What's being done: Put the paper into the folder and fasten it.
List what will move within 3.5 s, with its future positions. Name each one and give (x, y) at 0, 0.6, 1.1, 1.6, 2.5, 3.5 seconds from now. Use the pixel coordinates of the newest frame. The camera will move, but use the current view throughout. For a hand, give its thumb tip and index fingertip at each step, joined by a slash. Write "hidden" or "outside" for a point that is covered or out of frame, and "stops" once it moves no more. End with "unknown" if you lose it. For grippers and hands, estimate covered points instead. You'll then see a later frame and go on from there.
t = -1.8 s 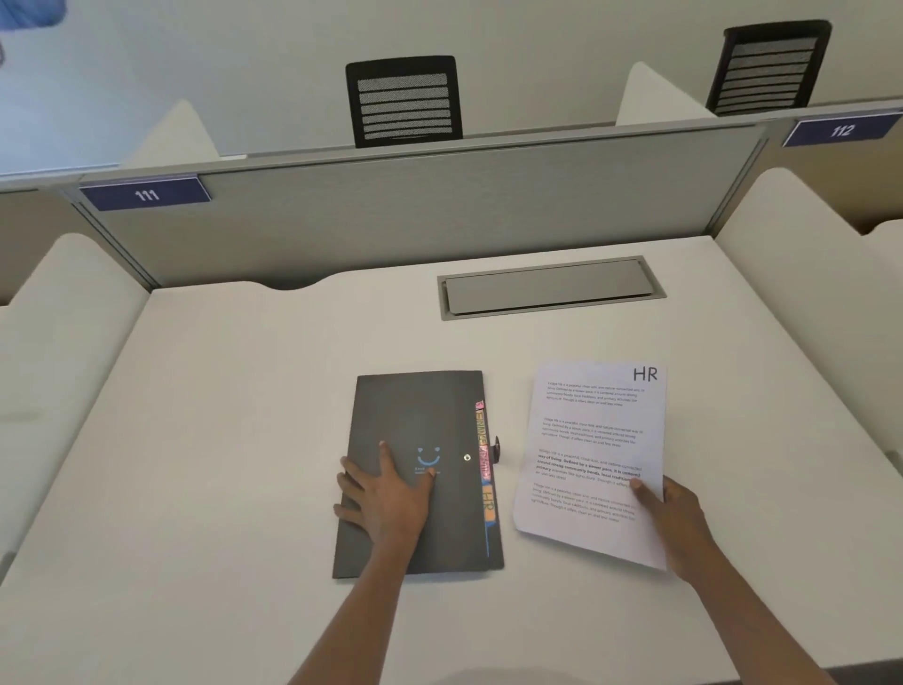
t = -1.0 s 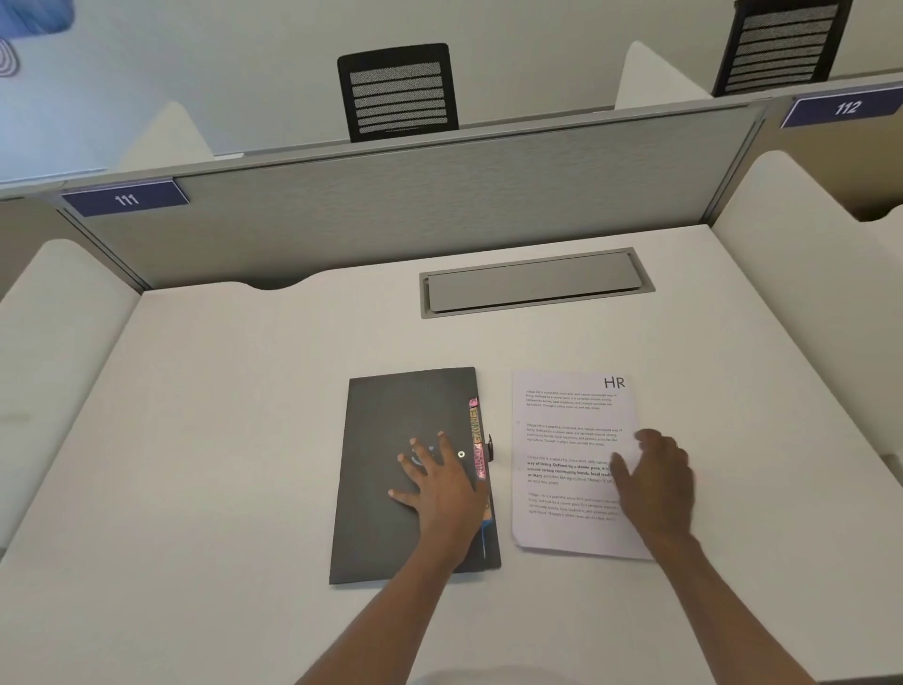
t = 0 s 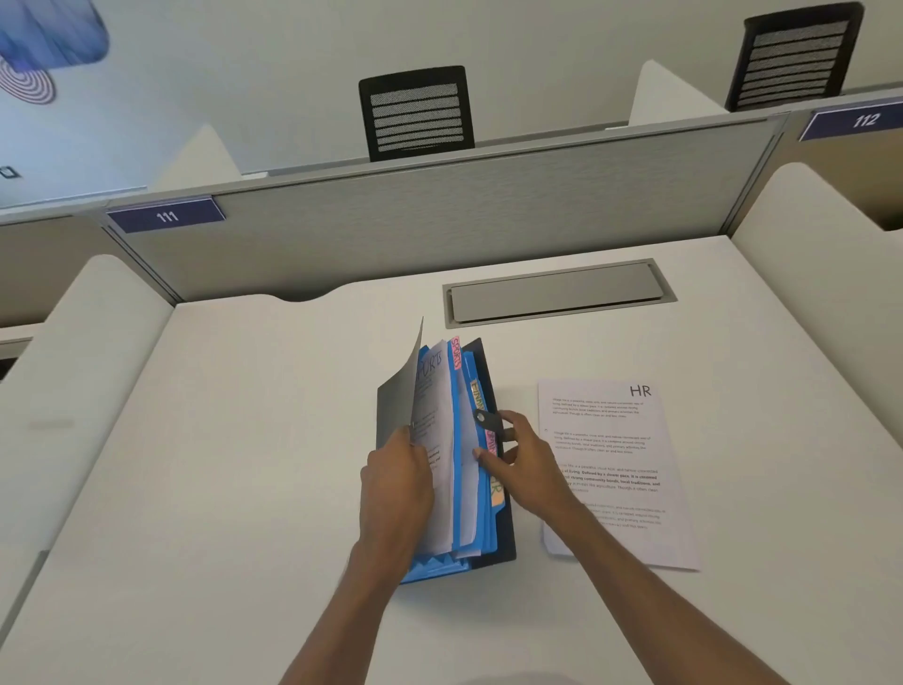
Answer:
dark gray expanding folder: (440, 460) (434, 453) (442, 457) (461, 463) (456, 467) (449, 461)
white printed HR paper: (611, 469) (611, 469) (611, 469) (611, 469) (608, 468) (590, 344)
left hand: (417, 438)/(421, 447) (443, 444)/(415, 431) (398, 459)/(408, 396) (464, 460)/(467, 460) (475, 466)/(473, 448) (447, 460)/(452, 436)
right hand: (472, 449)/(491, 418) (478, 412)/(462, 418) (489, 416)/(478, 420) (576, 426)/(598, 430) (616, 477)/(674, 481) (649, 351)/(642, 341)

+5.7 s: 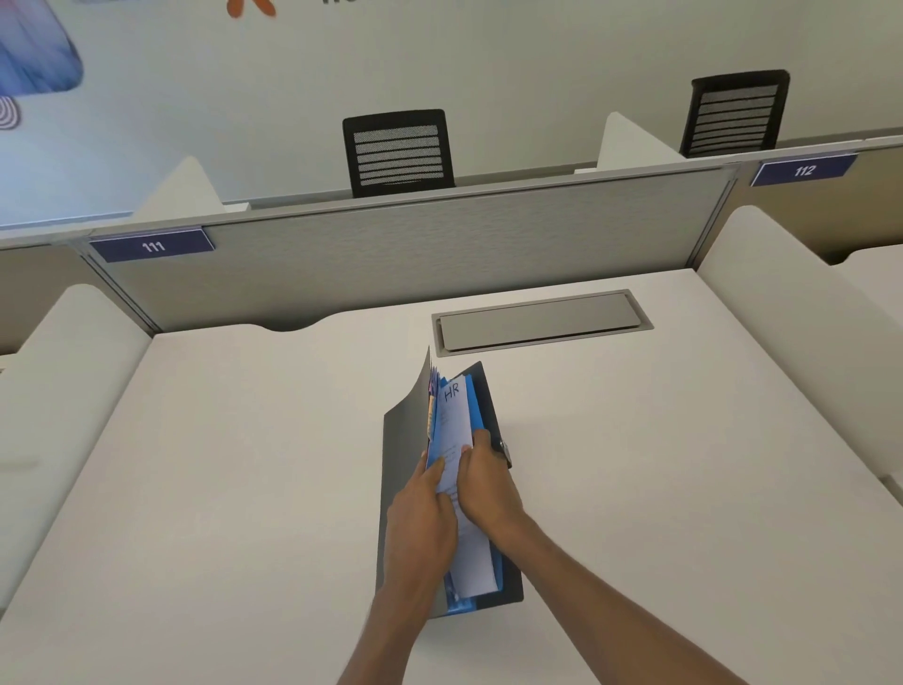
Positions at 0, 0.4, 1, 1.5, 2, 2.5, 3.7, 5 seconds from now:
dark gray expanding folder: hidden (439, 486) (452, 509) stops
white printed HR paper: hidden (456, 486) (505, 513) hidden hidden hidden hidden hidden

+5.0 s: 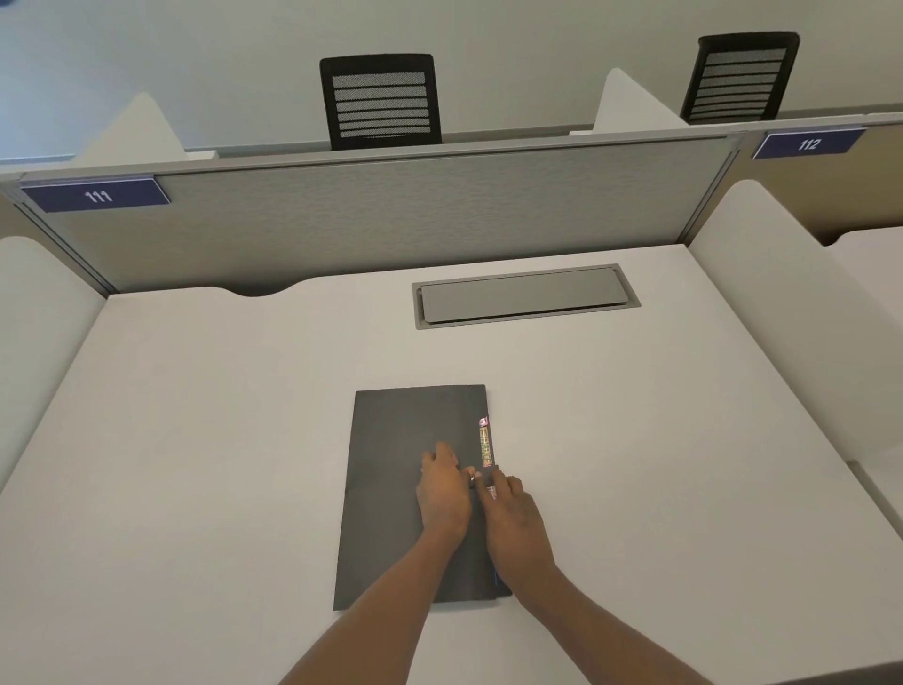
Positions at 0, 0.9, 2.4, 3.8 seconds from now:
dark gray expanding folder: (422, 491) (423, 490) (418, 465) (311, 347)
left hand: (461, 469)/(456, 472) (465, 475)/(456, 478) (361, 440)/(343, 441) (273, 351)/(259, 336)
right hand: (484, 502)/(480, 466) (488, 503)/(479, 473) (443, 448)/(482, 426) (335, 343)/(363, 319)

